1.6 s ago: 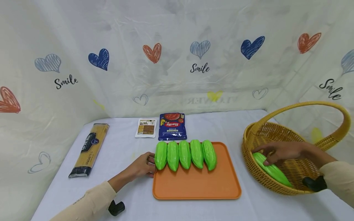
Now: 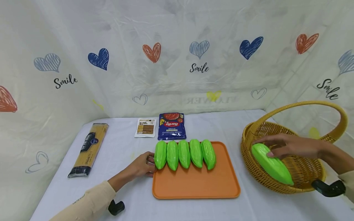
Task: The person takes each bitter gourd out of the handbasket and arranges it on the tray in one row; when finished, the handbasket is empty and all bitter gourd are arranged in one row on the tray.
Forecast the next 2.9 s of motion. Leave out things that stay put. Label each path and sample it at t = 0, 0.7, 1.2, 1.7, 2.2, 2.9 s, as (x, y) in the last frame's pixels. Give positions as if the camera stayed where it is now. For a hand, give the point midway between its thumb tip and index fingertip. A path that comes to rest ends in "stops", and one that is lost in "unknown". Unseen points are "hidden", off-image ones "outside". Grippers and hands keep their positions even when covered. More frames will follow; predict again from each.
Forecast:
green bitter gourd: (272, 165) (255, 167) (236, 160) (224, 161) (221, 156) (222, 154)
right hand: (266, 147) (252, 150) (236, 146) (224, 146) (220, 145) (223, 142)

